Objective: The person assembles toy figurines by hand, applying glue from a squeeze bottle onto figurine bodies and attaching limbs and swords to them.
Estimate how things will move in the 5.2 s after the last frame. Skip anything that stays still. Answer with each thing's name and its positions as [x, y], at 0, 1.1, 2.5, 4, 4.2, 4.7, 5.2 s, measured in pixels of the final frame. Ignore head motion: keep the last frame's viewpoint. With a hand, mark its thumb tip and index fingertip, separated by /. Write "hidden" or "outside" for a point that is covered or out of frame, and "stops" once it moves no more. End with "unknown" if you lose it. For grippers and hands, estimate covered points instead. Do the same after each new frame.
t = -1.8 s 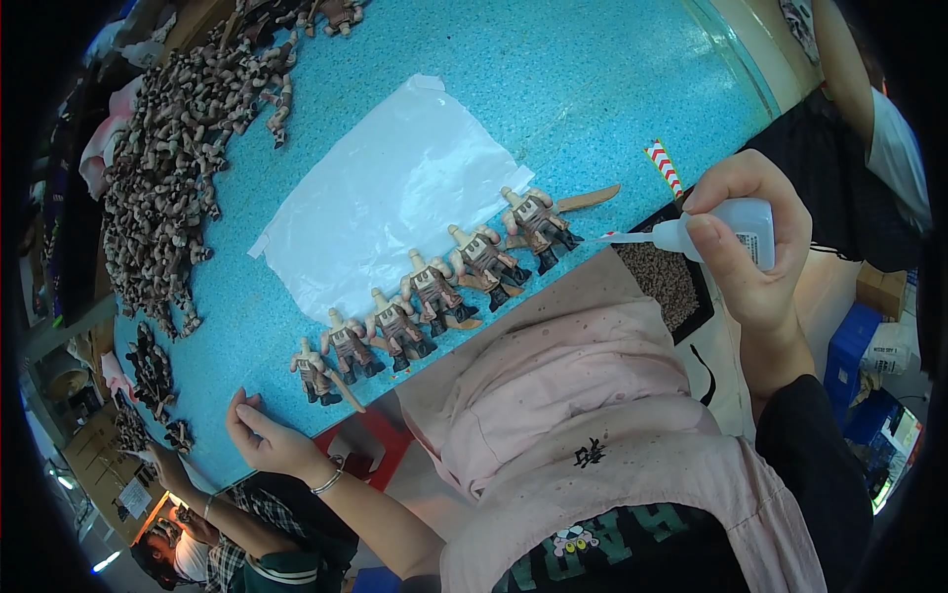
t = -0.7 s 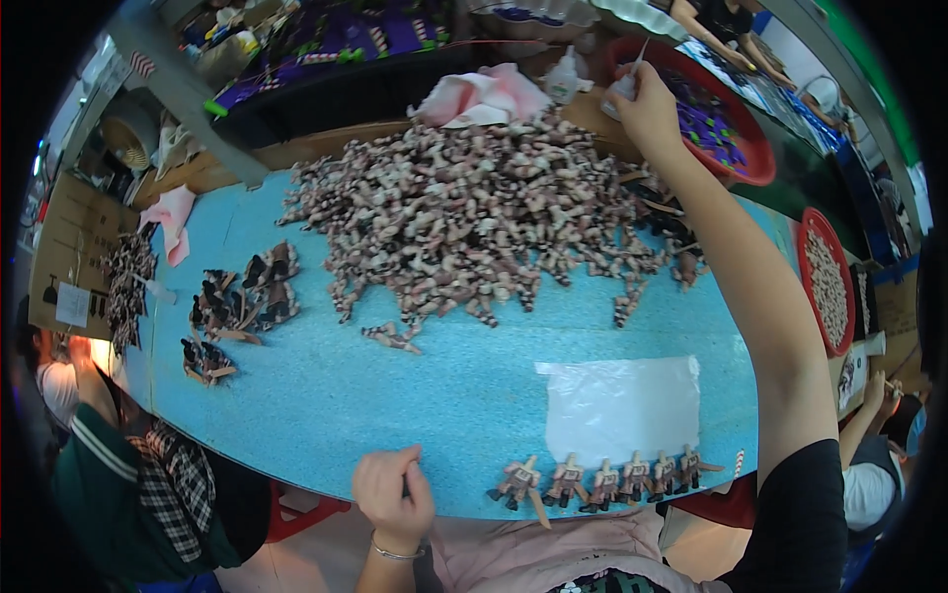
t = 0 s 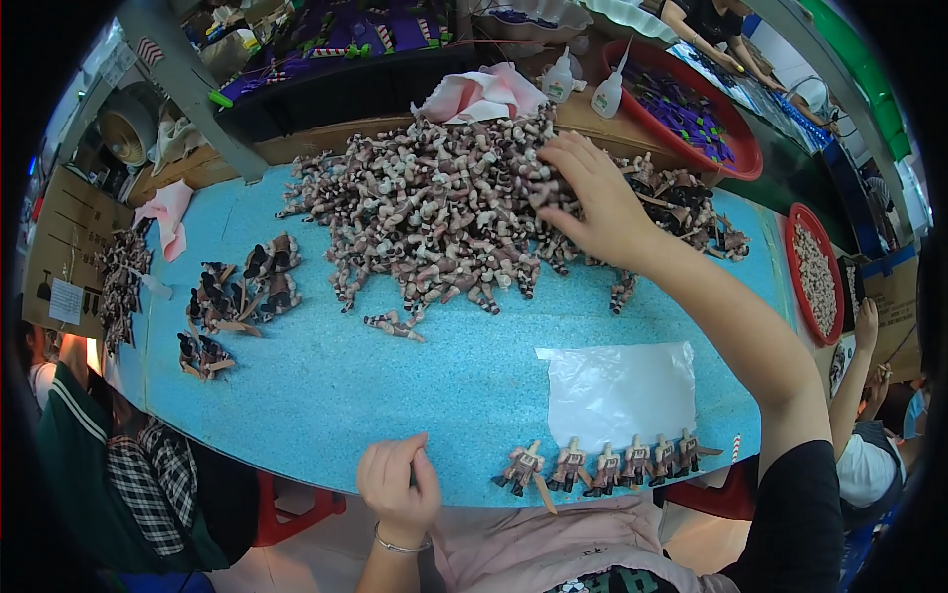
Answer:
white glue squeeze bottle: [607, 95] [607, 95] [607, 95] [728, 381] [732, 401] [732, 405] [723, 406]
left hand: [417, 450]/[420, 439] [400, 449]/[407, 439] [391, 439]/[398, 428] [406, 437]/[411, 429] [405, 436]/[410, 429] [390, 437]/[398, 426] [387, 438]/[394, 427]
right hand: [548, 210]/[547, 158] [652, 292]/[644, 273] [679, 339]/[678, 328] [720, 383]/[716, 356] [726, 399]/[719, 382] [712, 383]/[716, 383] [697, 386]/[701, 384]

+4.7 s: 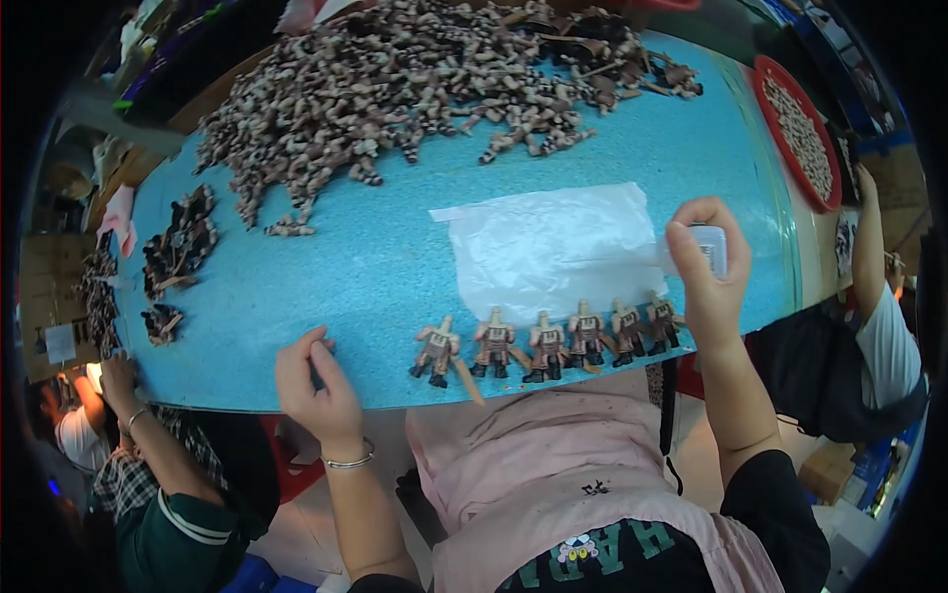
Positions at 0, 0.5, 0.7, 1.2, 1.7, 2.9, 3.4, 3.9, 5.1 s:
white glue squeeze bottle: [699, 252] [686, 255] [682, 253] [682, 248] [681, 247] outside outside outside hidden
small figurine arm piece: hidden hidden hidden hidden hidden hidden [526, 142] [566, 128] [621, 224]
left hand: [315, 345]/[321, 332] [312, 346]/[319, 334] [313, 346]/[319, 333] [314, 345]/[320, 332] [315, 346]/[321, 332] [344, 354]/[344, 341] [340, 349]/[341, 335] [336, 345]/[335, 332] [432, 398]/[433, 327]
right hand: [670, 228]/[678, 230] [651, 234]/[658, 233] [650, 235]/[654, 234] [650, 229]/[655, 226] [650, 232]/[657, 228] outside [547, 142]/[533, 132] [576, 132]/[558, 123] [617, 230]/[606, 215]

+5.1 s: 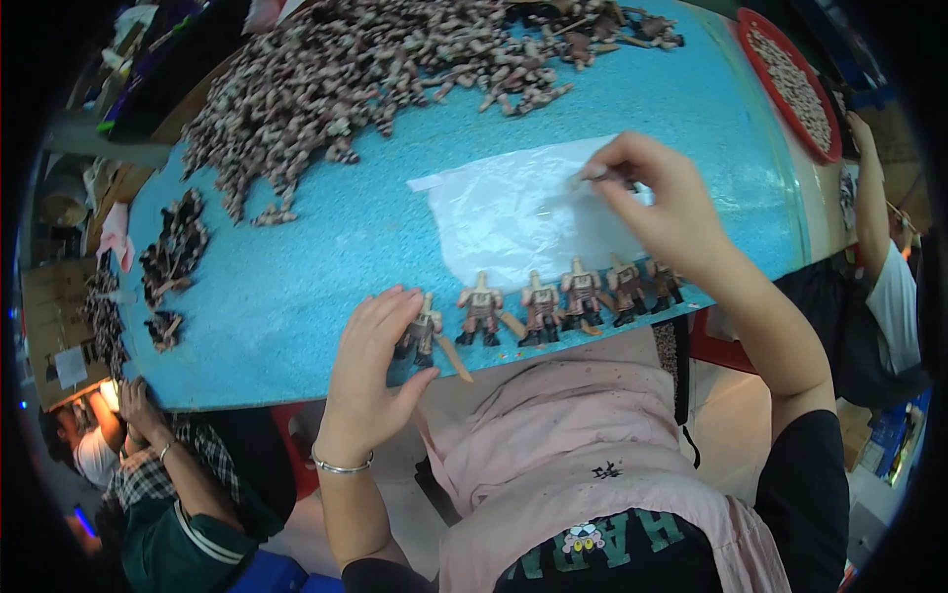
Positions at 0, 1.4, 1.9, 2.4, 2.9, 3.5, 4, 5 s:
toy figurine with sword: [424, 329] [476, 381] [483, 386] [472, 401] [516, 447] [527, 423] [521, 436] [407, 404]
small figurine arm piece: [604, 175] [479, 403] [482, 404] [482, 378] [504, 421] [506, 422] [509, 459] [419, 417]
left hand: [428, 373]/[419, 298] [494, 424]/[466, 357] [474, 399]/[467, 360] [455, 417]/[445, 387] [498, 447]/[487, 407] [528, 442]/[497, 397] [531, 482]/[527, 419] [420, 442]/[420, 395]
right hand: [601, 182]/[588, 167] [505, 411]/[491, 387] [506, 412]/[494, 389] [529, 419]/[525, 375] [541, 430]/[539, 437] [531, 447]/[538, 418] [538, 450]/[526, 387] [567, 95]/[554, 88]

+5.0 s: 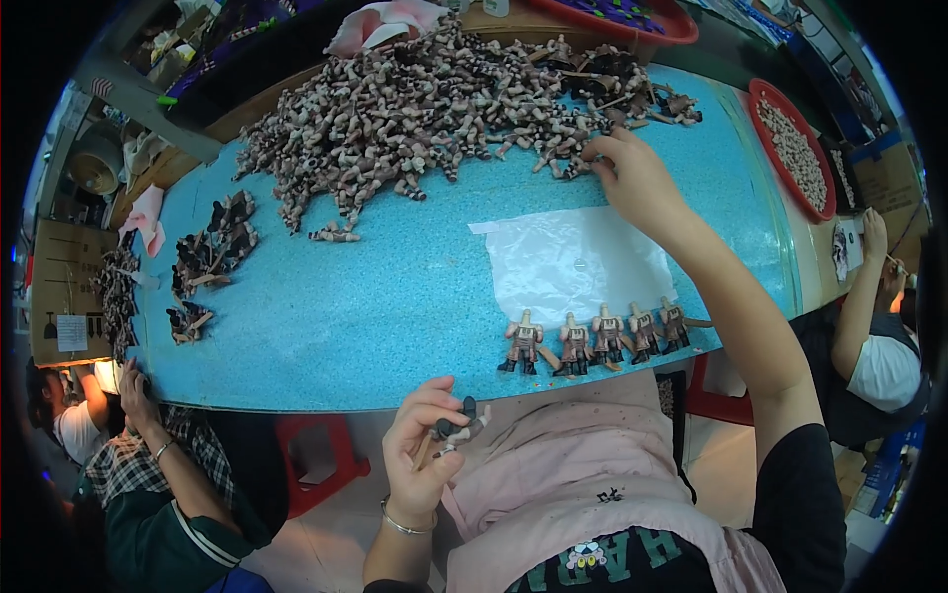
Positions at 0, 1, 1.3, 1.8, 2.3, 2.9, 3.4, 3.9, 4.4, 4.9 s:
toy figurine with sword: [456, 423] [328, 363] [225, 303] hidden hidden hidden hidden hidden hidden hidden
toy figurine with sword: [523, 341] [523, 341] [523, 341] [527, 352] [504, 398] [513, 408] [512, 413] [506, 417] [519, 458] [534, 458]
small figurine arm piece: [590, 160] [648, 156] [635, 211] [603, 249] [583, 356] [514, 428] [513, 433] [527, 419] [511, 435] [525, 446]
left hand: [463, 459]/[460, 419] [346, 381]/[325, 356] [252, 319]/[230, 294] [516, 385]/[530, 322] [502, 431]/[487, 373] [519, 448]/[502, 388] [504, 434]/[501, 402] [496, 431]/[489, 409] [492, 447]/[493, 425] [526, 458]/[524, 442]
right hand: [603, 164]/[592, 156] [647, 166]/[644, 141] [631, 220]/[617, 186] [599, 256]/[595, 242] [601, 357]/[571, 347] [536, 438]/[522, 412] [531, 444]/[524, 422] [533, 442]/[532, 410] [545, 452]/[547, 469] [545, 458]/[561, 461]

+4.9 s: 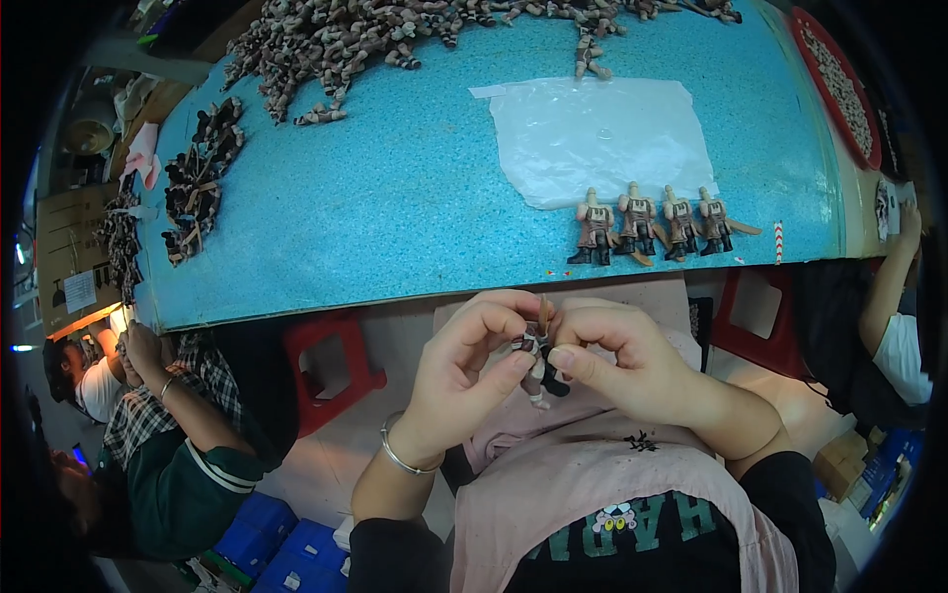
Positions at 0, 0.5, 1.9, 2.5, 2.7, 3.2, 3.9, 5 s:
toy figurine with sword: [538, 362] [533, 351] [485, 321] [454, 300] [299, 247] hidden hidden hidden
toy figurine with sword: [592, 225] [592, 225] [592, 225] [592, 225] [592, 225] [592, 225] [517, 240] [532, 297]
small figurine arm piece: [529, 347] [520, 374] [493, 342] [459, 320] hidden hidden hidden hidden
small figurine arm piece: hidden hidden [588, 56] [648, 109] [651, 125] [648, 117] [627, 238] [529, 321]
left hand: [530, 362]/[529, 342] [523, 395]/[538, 326] [480, 365]/[490, 317] [445, 336]/[442, 294] [314, 263]/[298, 240] [459, 274]/[445, 207] [506, 288]/[497, 223] [534, 345]/[517, 281]
right hand: [552, 364]/[572, 371] [549, 380]/[547, 312] [608, 59]/[582, 51] [651, 117]/[636, 97] [648, 130]/[640, 116] [640, 126]/[632, 111] [651, 244]/[613, 227] [554, 338]/[541, 303]

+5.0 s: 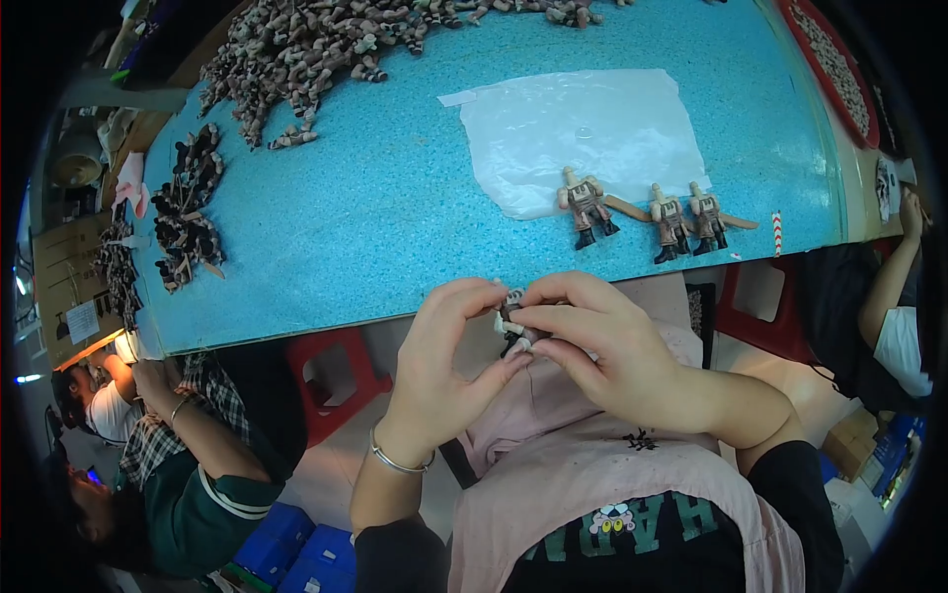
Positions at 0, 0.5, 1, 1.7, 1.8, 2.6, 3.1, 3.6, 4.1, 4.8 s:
toy figurine with sword: [515, 311] [517, 318] [499, 313] [404, 313] [419, 306] [681, 267] [642, 152] [442, 141] [289, 207] hidden
small figurine arm piece: [515, 335] [514, 340] [525, 290] [407, 302] [417, 294] [634, 318] [616, 203] [467, 189] hidden hidden
small figurine arm piece: hidden hidden hidden hidden hidden hidden hidden [584, 11] outside [640, 127]
left hand: [523, 355]/[501, 294] [507, 344]/[501, 305] [484, 338]/[468, 309] [410, 327]/[413, 290] [433, 335]/[425, 284] [683, 371]/[667, 266] [641, 256]/[615, 189] [472, 235]/[467, 170] [336, 237]/[321, 199] [529, 257]/[522, 177]
right hand: [541, 350]/[526, 317] [538, 351]/[524, 325] [559, 319]/[567, 265] [438, 280]/[457, 301] [445, 273]/[465, 290] [664, 315]/[671, 212] [671, 163]/[654, 111] [607, 27]/[585, 7] [624, 12]/outside [629, 132]/[625, 117]

